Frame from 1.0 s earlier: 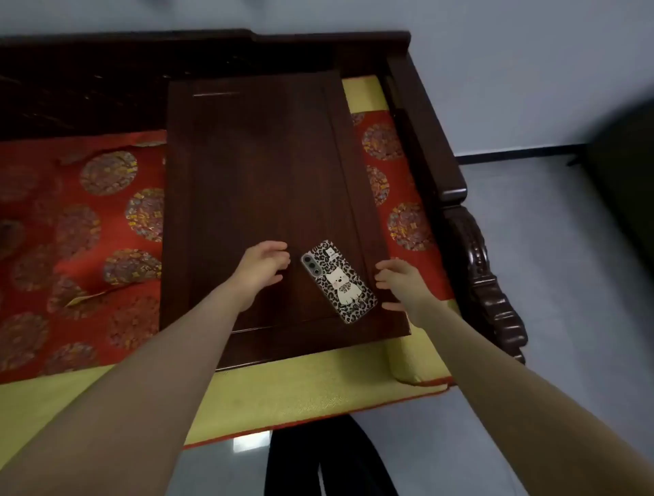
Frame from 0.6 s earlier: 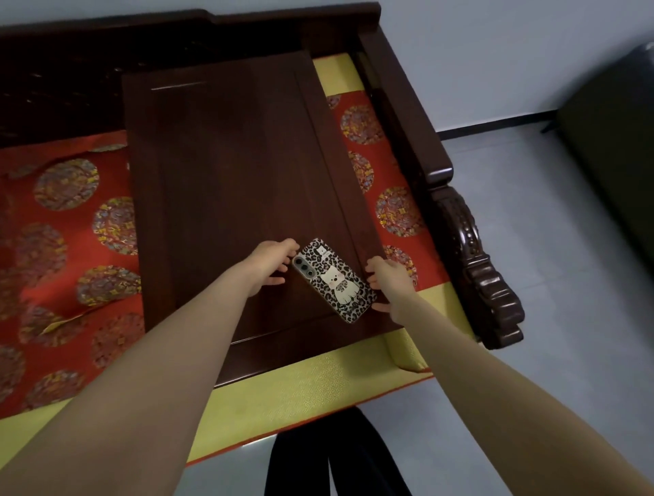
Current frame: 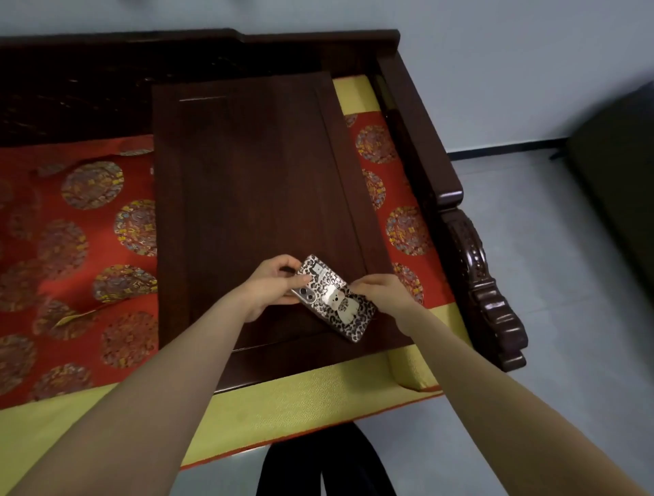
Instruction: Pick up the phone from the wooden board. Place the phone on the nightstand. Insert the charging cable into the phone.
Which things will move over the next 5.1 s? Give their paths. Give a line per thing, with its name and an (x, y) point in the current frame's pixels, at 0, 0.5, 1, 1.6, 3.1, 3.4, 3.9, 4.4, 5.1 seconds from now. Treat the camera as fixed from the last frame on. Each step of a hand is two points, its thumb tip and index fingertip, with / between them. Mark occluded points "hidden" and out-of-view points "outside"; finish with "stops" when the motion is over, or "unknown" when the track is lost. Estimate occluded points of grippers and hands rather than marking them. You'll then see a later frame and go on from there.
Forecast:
phone in leopard-print case: (333, 298) (131, 384) outside hidden hidden hidden outside outside outside
left hand: (311, 278)/(308, 273) (67, 419)/(49, 423) unknown
right hand: (350, 285)/(348, 287) (174, 330)/(166, 336) outside unknown

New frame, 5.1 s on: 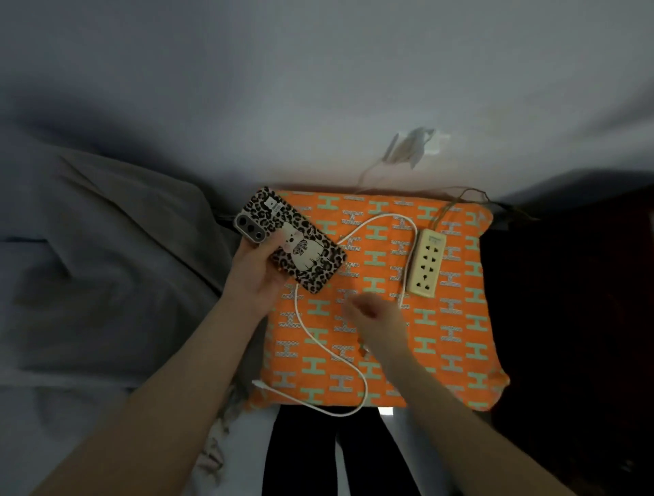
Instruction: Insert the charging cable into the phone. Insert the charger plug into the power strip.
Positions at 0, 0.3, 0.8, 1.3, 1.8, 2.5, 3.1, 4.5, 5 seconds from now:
phone in leopard-print case: (290, 239) (295, 248) (310, 255) (311, 284) (316, 292) (299, 304) (339, 308) (347, 305) (347, 305)
white charger plug: (380, 343) (380, 343) (380, 343) (380, 343) (380, 343) (380, 343) (445, 325) (479, 277) (455, 281)
white charging cable: (299, 315) (299, 315) (305, 327) (334, 362) (334, 362) (325, 265) (386, 375) stops
left hand: (284, 234)/(279, 213) (289, 243)/(284, 224) (306, 253)/(300, 233) (302, 279)/(308, 271) (308, 288)/(311, 278) (293, 299)/(293, 282) (349, 298)/(338, 260) (419, 262)/(451, 244) (416, 264)/(441, 243)
right hand: (344, 305)/(342, 305) (260, 382)/(270, 371) (272, 375)/(274, 358) (372, 319)/(370, 318) (367, 325)/(365, 328) (382, 327)/(375, 337) (440, 315)/(431, 316) (483, 281)/(489, 273) (448, 284)/(462, 270)

